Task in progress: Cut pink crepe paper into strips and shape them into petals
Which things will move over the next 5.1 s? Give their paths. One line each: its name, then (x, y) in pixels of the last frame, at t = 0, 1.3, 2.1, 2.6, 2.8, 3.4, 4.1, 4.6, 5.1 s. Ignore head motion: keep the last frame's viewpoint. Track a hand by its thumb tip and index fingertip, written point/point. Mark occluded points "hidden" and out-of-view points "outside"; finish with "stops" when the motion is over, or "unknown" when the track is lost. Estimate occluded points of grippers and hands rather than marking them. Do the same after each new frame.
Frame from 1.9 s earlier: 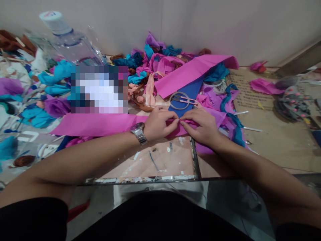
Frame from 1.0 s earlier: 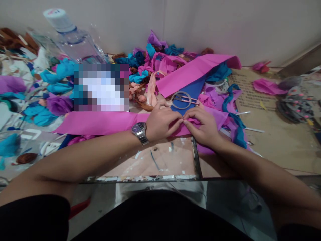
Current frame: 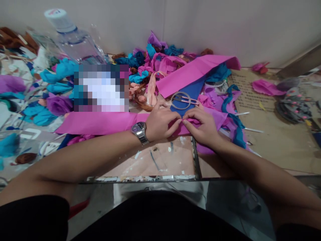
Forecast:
left hand: (181, 121)/(179, 122) (178, 117)/(178, 118) (172, 115)/(178, 115) (172, 115)/(177, 114) (172, 117)/(178, 114) (173, 116)/(177, 116) (172, 118)/(179, 118) (175, 121)/(177, 121) (173, 117)/(175, 121)
right hand: (184, 120)/(185, 122) (185, 119)/(185, 119) (183, 120)/(181, 120) (193, 113)/(190, 110) (189, 119)/(185, 115) (182, 121)/(181, 120) (185, 120)/(180, 120) stops

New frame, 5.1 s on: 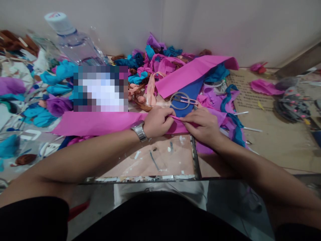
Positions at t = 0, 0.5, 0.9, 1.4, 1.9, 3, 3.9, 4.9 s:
left hand: (172, 117)/(174, 121) (173, 118)/(177, 118) (175, 121)/(175, 121) (179, 120)/(180, 119) (177, 115)/(176, 117) (175, 116)/(177, 114) (168, 111)/(177, 111) (178, 115)/(181, 115)

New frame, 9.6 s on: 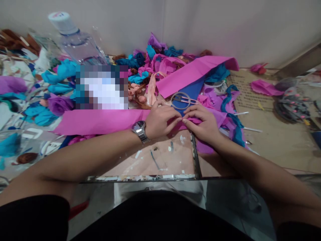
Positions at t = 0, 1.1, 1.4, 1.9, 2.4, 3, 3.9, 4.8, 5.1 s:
left hand: (182, 119)/(181, 120) (180, 119)/(180, 120) (180, 121)/(180, 121) (181, 120)/(180, 121) (179, 117)/(178, 118) (177, 116)/(178, 116) (173, 117)/(179, 117) (178, 120)/(178, 120) (178, 120)/(179, 120)

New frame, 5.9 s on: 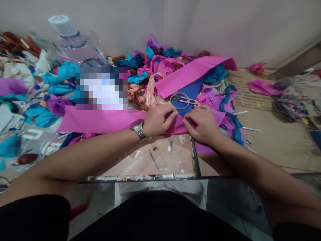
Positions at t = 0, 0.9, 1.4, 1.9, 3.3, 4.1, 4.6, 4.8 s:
left hand: (178, 113)/(176, 117) (177, 113)/(176, 113) (173, 115)/(173, 115) (175, 113)/(176, 114) (175, 119)/(180, 119) (173, 117)/(179, 116) (169, 114)/(172, 115) (173, 117)/(174, 117)

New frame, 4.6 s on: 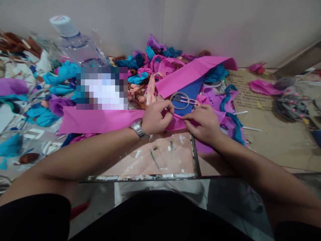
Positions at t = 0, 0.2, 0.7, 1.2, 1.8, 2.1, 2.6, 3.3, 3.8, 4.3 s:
left hand: (169, 113)/(173, 115) (173, 117)/(175, 117) (179, 118)/(179, 118) (179, 119)/(180, 118) (178, 119)/(180, 118) (179, 120)/(180, 118) (179, 120)/(180, 119) (179, 122)/(181, 120) (182, 121)/(183, 120) (180, 119)/(183, 121)

